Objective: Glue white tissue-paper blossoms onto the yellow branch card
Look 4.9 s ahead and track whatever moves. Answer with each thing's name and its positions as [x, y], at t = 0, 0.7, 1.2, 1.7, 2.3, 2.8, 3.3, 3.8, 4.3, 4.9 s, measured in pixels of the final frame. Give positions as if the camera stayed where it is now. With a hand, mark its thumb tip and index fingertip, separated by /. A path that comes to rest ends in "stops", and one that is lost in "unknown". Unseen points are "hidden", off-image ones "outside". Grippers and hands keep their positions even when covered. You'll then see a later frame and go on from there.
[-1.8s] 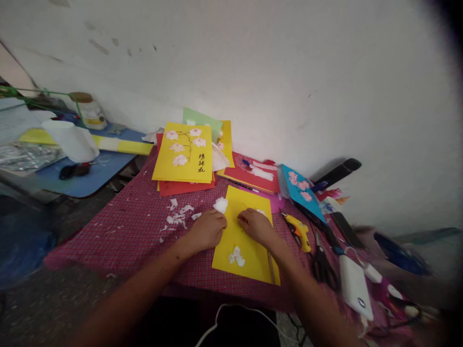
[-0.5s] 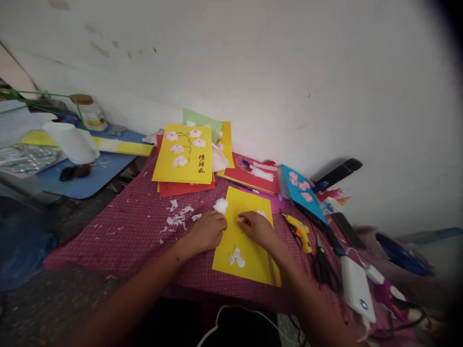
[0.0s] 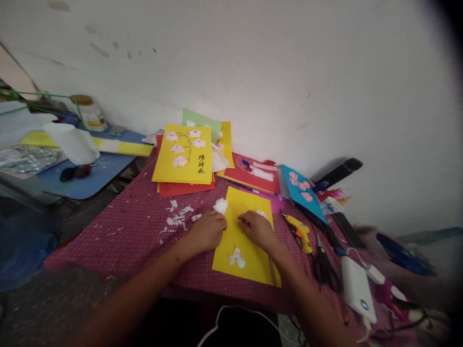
metal tweezers: [272, 269] [272, 269] [272, 269] [272, 269] [272, 269] [274, 259] [274, 242] [257, 210] [252, 216] [252, 214]
white tissue-paper piece: [221, 205] [221, 205] [221, 205] [221, 205] [223, 205] [248, 200] [249, 208] [239, 201] stops
left hand: [222, 230]/[224, 233] [220, 229]/[224, 231] [218, 218]/[224, 217] [220, 219]/[222, 218] [223, 214]/[220, 218] [253, 205]/[248, 203] [251, 210]/[247, 209] [240, 199]/[236, 198] [243, 201]/[240, 200] [243, 200]/[241, 198]
right hand: [242, 222]/[238, 221] [243, 222]/[239, 218] [288, 247]/[283, 244] [291, 247]/[285, 245] [291, 246]/[284, 244] [280, 251]/[275, 255] [277, 249]/[277, 253] [258, 213]/[256, 215] [254, 221]/[251, 221] [255, 220]/[252, 221]

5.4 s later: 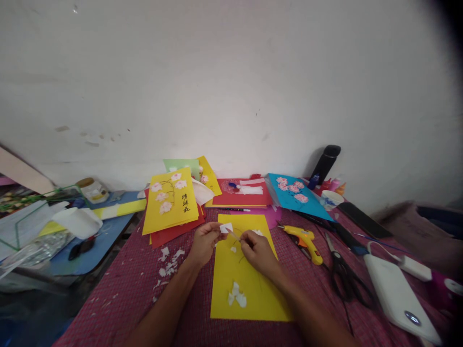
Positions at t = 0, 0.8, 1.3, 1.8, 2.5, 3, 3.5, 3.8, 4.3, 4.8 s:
metal tweezers: [239, 239] [238, 241] [240, 240] [241, 241] [240, 242] [247, 230] [245, 232] [242, 234] stops
white tissue-paper piece: [226, 228] [228, 231] [229, 235] [230, 237] [229, 240] [219, 234] [225, 268] stops
left hand: [223, 230]/[222, 227] [227, 232]/[225, 230] [227, 234]/[227, 236] [227, 235]/[228, 237] [228, 239]/[228, 242] [219, 235]/[220, 236] [219, 254]/[226, 249] [207, 242]/[212, 242] [213, 238]/[213, 244] [210, 241]/[210, 247]
right hand: [245, 243]/[243, 246] [243, 245]/[241, 249] [244, 244]/[242, 241] [242, 247]/[242, 244] [242, 243]/[241, 248] [252, 234]/[250, 239] [250, 235]/[248, 241] [248, 237]/[245, 241] stops

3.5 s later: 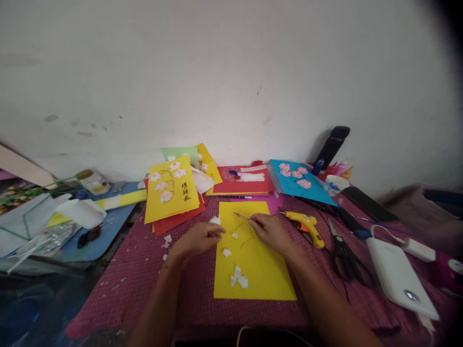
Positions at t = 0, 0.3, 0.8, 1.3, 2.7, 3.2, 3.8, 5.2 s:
metal tweezers: [246, 219] [243, 221] [242, 221] [243, 221] [240, 224] [246, 219] [246, 221] [239, 226]
white tissue-paper piece: hidden [215, 223] [216, 221] [215, 222] [213, 222] [233, 228] [235, 229] [228, 219]
left hand: [221, 240]/[228, 235] [209, 229]/[213, 229] [214, 225]/[215, 231] [212, 228]/[212, 234] [207, 216]/[209, 219] [231, 225]/[230, 226] [236, 230]/[237, 231] [227, 222]/[229, 216]
right hand: [251, 222]/[250, 227] [250, 224]/[247, 228] [248, 225]/[247, 229] [248, 225]/[246, 229] [246, 227]/[245, 231] [241, 229]/[239, 225] [238, 229]/[243, 235] [242, 227]/[238, 231]

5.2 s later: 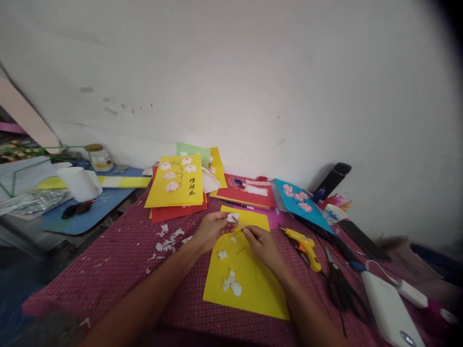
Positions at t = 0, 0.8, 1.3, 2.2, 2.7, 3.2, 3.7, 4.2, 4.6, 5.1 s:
white tissue-paper piece: [232, 218] [231, 224] [233, 225] [227, 224] [224, 264] [224, 273] stops
left hand: [233, 220]/[235, 215] [233, 222]/[231, 224] [233, 224]/[232, 229] [228, 224]/[226, 226] [225, 265]/[227, 270] [213, 228]/[217, 227] [217, 227]/[215, 233] [214, 224]/[213, 229] [223, 222]/[220, 224] [225, 230]/[227, 228]
right hand: [245, 229]/[240, 233] [245, 234]/[244, 238] [245, 235]/[244, 237] [252, 232]/[250, 237] [251, 231]/[249, 238] [249, 233]/[248, 239] [249, 233]/[248, 239] [249, 233]/[248, 240] [241, 237]/[240, 242] [241, 237]/[241, 244]

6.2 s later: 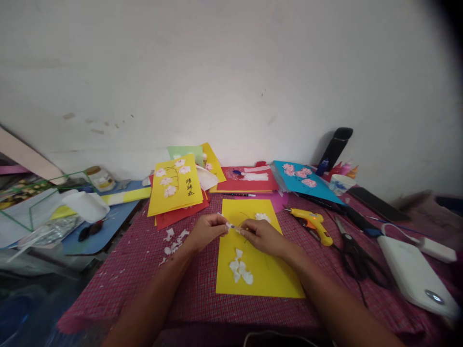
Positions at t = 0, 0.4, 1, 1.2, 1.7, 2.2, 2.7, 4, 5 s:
metal tweezers: [240, 229] [240, 229] [239, 229] [240, 230] [240, 230] [244, 220] [244, 219] [241, 221] [238, 229]
white tissue-paper piece: [229, 226] [228, 225] [228, 225] [230, 229] [231, 229] [224, 224] [235, 265] stops
white tissue-paper piece: hidden hidden hidden hidden hidden hidden hidden [215, 217] [226, 224]
left hand: [229, 228]/[228, 228] [229, 226]/[227, 228] [230, 226]/[227, 229] [233, 231]/[231, 233] [232, 229]/[233, 231] [226, 227]/[227, 229] [234, 262]/[240, 267] [213, 216]/[214, 222] [225, 229]/[227, 231]
right hand: [242, 232]/[242, 235] [245, 231]/[246, 234] [243, 231]/[240, 231] [245, 232]/[243, 235] [244, 231]/[243, 234] [249, 224]/[247, 227] [250, 223]/[250, 228] [247, 225]/[246, 228] [244, 230]/[241, 235]

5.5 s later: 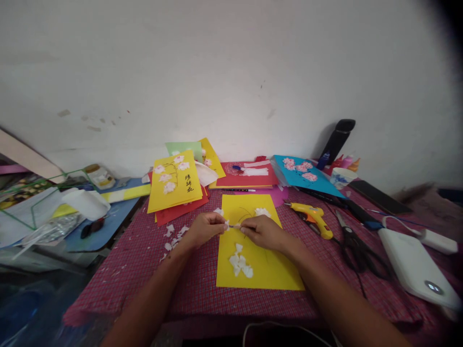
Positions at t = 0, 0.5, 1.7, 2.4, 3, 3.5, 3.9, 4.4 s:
metal tweezers: [238, 227] [238, 227] [244, 219] stops
white tissue-paper piece: [226, 225] [227, 225] [223, 223] [232, 251] stops
left hand: [228, 227]/[226, 228] [228, 226]/[228, 230] [224, 226]/[227, 228] [212, 219]/[212, 220] [216, 221]/[215, 220] [211, 220]/[212, 223] [212, 221]/[213, 221] [211, 222]/[211, 225]
right hand: [243, 229]/[246, 237] [244, 229]/[240, 230] [250, 221]/[248, 225] stops

